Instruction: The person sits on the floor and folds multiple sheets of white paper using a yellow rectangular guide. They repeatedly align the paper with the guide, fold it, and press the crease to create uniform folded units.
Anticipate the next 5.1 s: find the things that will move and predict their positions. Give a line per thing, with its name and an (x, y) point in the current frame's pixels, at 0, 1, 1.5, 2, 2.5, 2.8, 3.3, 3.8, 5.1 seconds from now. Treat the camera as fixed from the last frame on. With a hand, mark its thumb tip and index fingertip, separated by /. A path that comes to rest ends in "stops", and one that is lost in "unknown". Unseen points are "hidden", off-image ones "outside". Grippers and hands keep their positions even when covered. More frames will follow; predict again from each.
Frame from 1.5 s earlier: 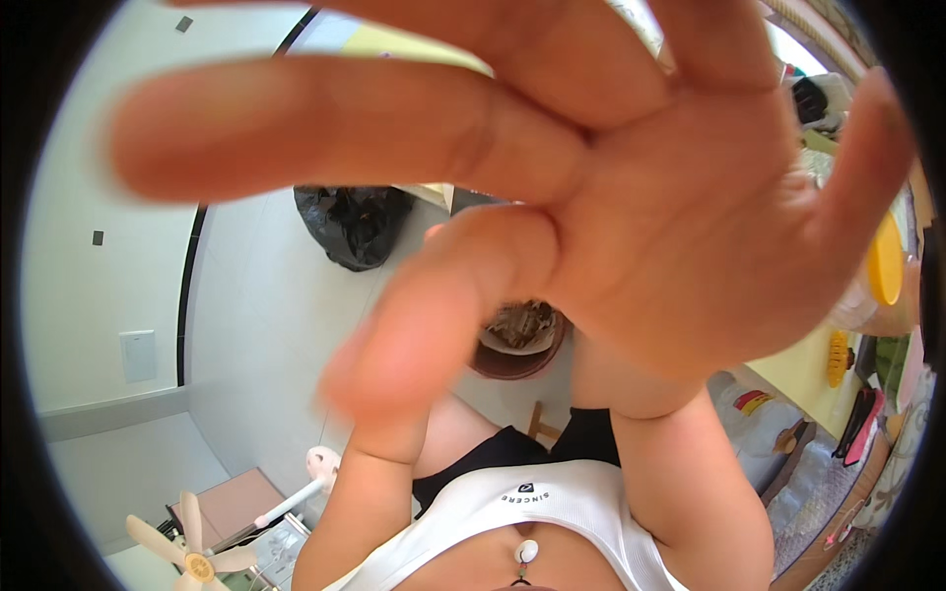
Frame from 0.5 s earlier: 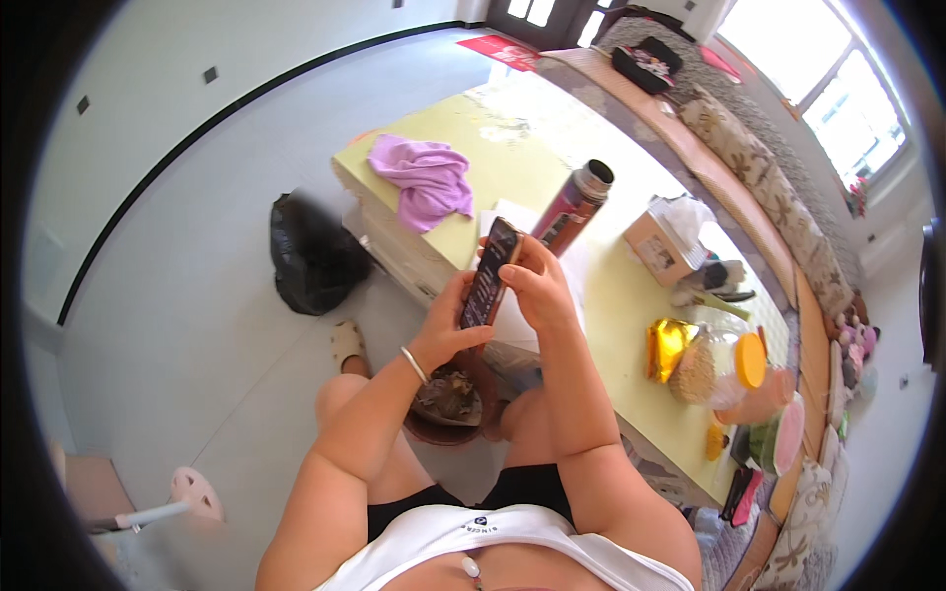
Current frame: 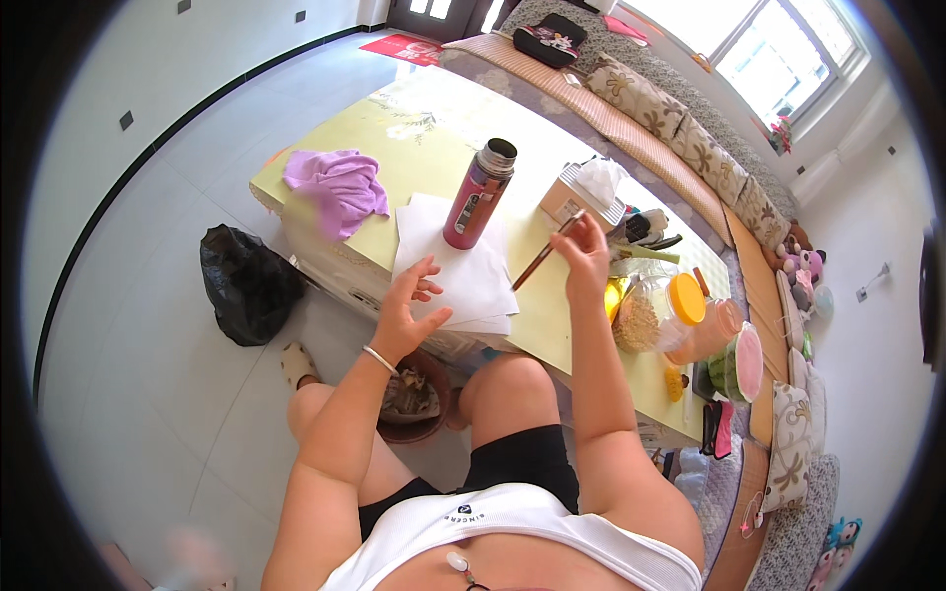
smartphone in orange case: (545, 251) (597, 227) stops
reddish-brown waste bin: (409, 397) (409, 397) (409, 397) (409, 397) (409, 397) (409, 397) (409, 397) (409, 397) (398, 381)
left hand: (449, 311)/(432, 257) (435, 299)/(428, 260) (422, 295)/(414, 262) (406, 286)/(402, 269) (341, 295)/(340, 289) (288, 363)/(276, 348) (368, 470)/(366, 459) (425, 490)/(421, 487) (365, 375)/(354, 364)
right hand: (550, 237)/(576, 210) (590, 204)/(629, 215) (589, 205)/(635, 217) (576, 222)/(619, 207) (560, 375)/(565, 347) (571, 374)/(560, 342) (573, 373)/(561, 338) (574, 383)/(555, 344) (568, 382)/(557, 353)

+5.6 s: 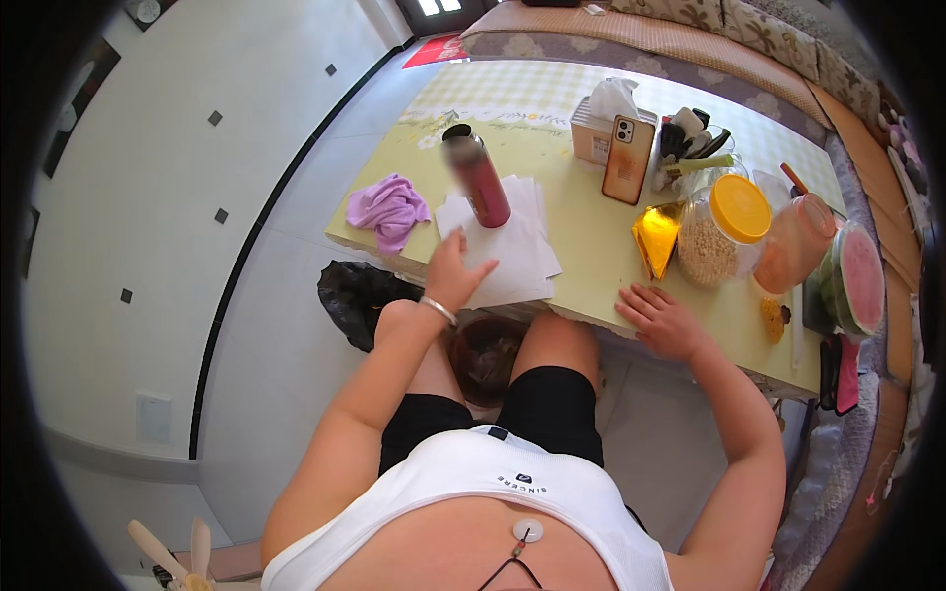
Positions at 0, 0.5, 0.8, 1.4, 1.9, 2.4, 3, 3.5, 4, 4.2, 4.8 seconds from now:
red thermos bottle: (477, 176) (483, 152) (539, 113) (556, 121) stops
stack of white paper sheets: (501, 242) (501, 242) (501, 242) (503, 244) (497, 241) (511, 249) (541, 258) (534, 244) stops
left hand: (494, 260)/(465, 231) (518, 181)/(491, 170) (566, 145)/(541, 127) (496, 217)/(475, 187) (481, 263)/(459, 231) (500, 280)/(477, 238) (506, 328)/(509, 257) (496, 288)/(503, 254) (489, 298)/(493, 274) (484, 288)/(490, 277) (483, 282)/(477, 278)
right hand: (640, 329)/(619, 300) (633, 349)/(625, 298) (618, 340)/(620, 291) (620, 333)/(624, 287) (539, 281)/(558, 250) (541, 320)/(555, 271) (564, 337)/(583, 286) (541, 323)/(564, 282) (530, 310)/(558, 270) (535, 303)/(567, 266) (539, 313)/(545, 273)

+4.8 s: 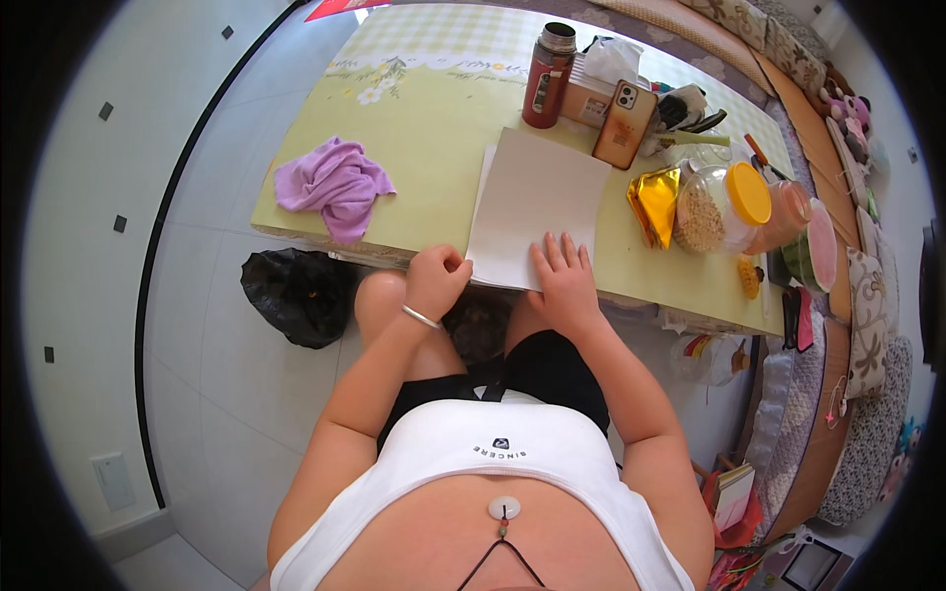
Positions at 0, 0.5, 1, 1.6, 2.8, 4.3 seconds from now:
left hand: (467, 260)/(457, 256) (486, 229)/(474, 200) (488, 226)/(499, 194) (489, 276)/(496, 235) (488, 219)/(476, 225) (513, 282)/(518, 224)
right hand: (532, 287)/(537, 244) (535, 276)/(544, 254) (537, 234)/(550, 194) (594, 296)/(580, 255) (582, 209)/(584, 213) (531, 261)/(550, 214)

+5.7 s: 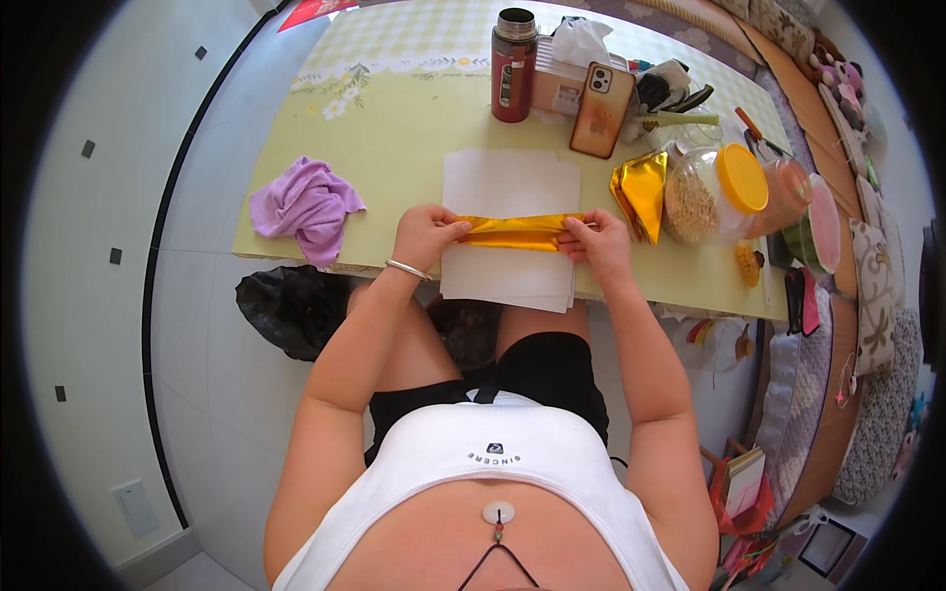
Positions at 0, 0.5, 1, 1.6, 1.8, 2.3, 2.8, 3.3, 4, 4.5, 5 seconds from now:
gold foil sheet with white back: (513, 232) (515, 245) (515, 245) (514, 246) (520, 247) (525, 257) (495, 253) (502, 216) stops
left hand: (465, 223)/(458, 227) (463, 241)/(449, 240) (467, 241)/(453, 239) (492, 285)/(490, 235) (479, 281)/(478, 237) (505, 259)/(512, 247) (455, 219)/(484, 213) (477, 272)/(473, 259) (479, 214)/(472, 203) (516, 268)/(513, 217) (517, 270)/(524, 226)
right hand: (567, 216)/(571, 223) (565, 248)/(575, 255) (567, 244)/(582, 238) (527, 287)/(539, 241) (582, 268)/(574, 244) (558, 282)/(553, 252) (546, 276)/(542, 265) (528, 263)/(528, 258) (550, 221)/(560, 221) (556, 207)/(566, 212) (558, 205)/(570, 200)

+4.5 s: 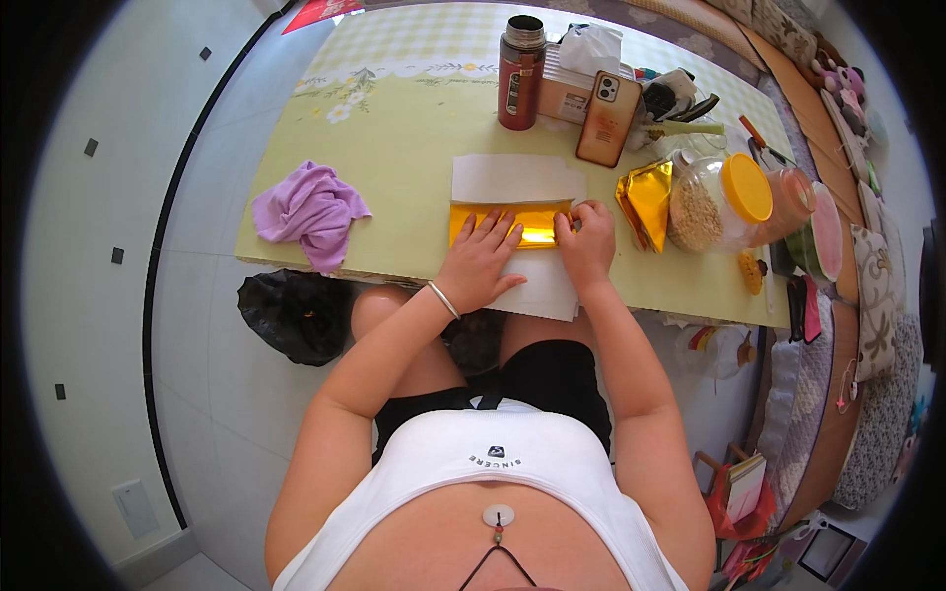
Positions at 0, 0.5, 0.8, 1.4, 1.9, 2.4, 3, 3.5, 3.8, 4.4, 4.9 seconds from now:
gold foil sheet with white back: (513, 223) (512, 222) (511, 221) (513, 220) (492, 220) (495, 218) (496, 218) (497, 230) (515, 243) stops
left hand: (521, 276)/(519, 225) (522, 278)/(529, 234) (518, 288)/(522, 232) (488, 245)/(488, 235) (519, 257)/(509, 255) (506, 237)/(497, 241) (501, 244)/(492, 244) (446, 249)/(458, 239) (490, 281)/(499, 269) (478, 249)/(470, 248) (479, 258)/(479, 248)
right hand: (561, 215)/(571, 220) (563, 213)/(575, 208) (510, 268)/(518, 225) (559, 249)/(554, 237) (534, 253)/(540, 251) (510, 283)/(514, 235) (498, 295)/(511, 231) (510, 303)/(499, 250) (528, 271)/(528, 252) (516, 264)/(521, 253) (516, 264)/(504, 239)

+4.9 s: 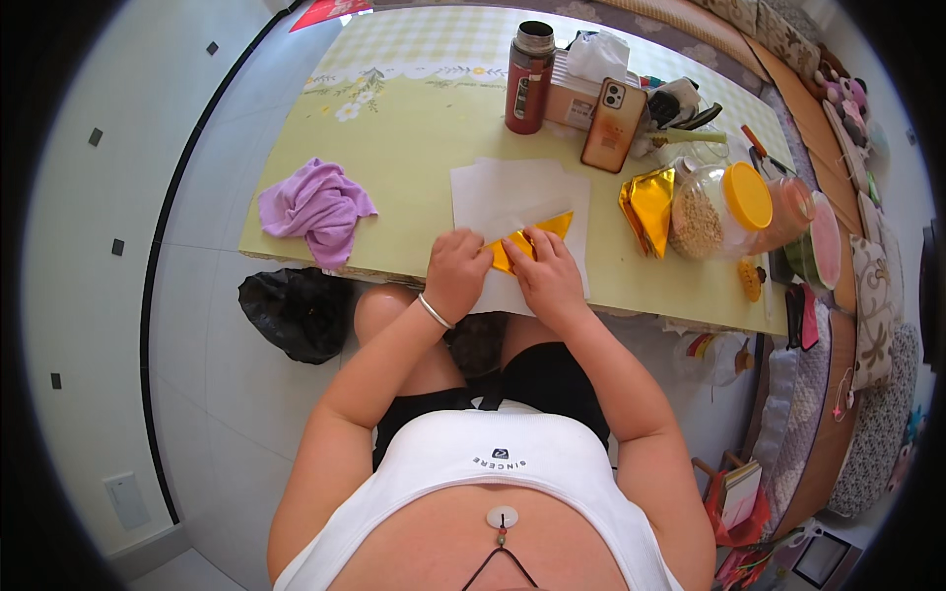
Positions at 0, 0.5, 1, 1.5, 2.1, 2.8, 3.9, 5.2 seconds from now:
gold foil sheet with white back: (519, 244) (520, 252) (522, 250) (527, 248) (514, 211) (513, 218) (552, 239) (572, 175)
left hand: (485, 259)/(484, 249) (496, 237)/(484, 231) (507, 265)/(505, 248) (488, 264)/(490, 251) (457, 229)/(455, 222) (451, 225)/(455, 225) (492, 236)/(492, 234) (553, 220)/(549, 215)
right hand: (521, 266)/(510, 241) (545, 241)/(537, 204) (537, 257)/(529, 221) (566, 262)/(555, 217) (559, 223)/(571, 213) (565, 234)/(568, 228) (603, 256)/(601, 259) (634, 263)/(634, 258)

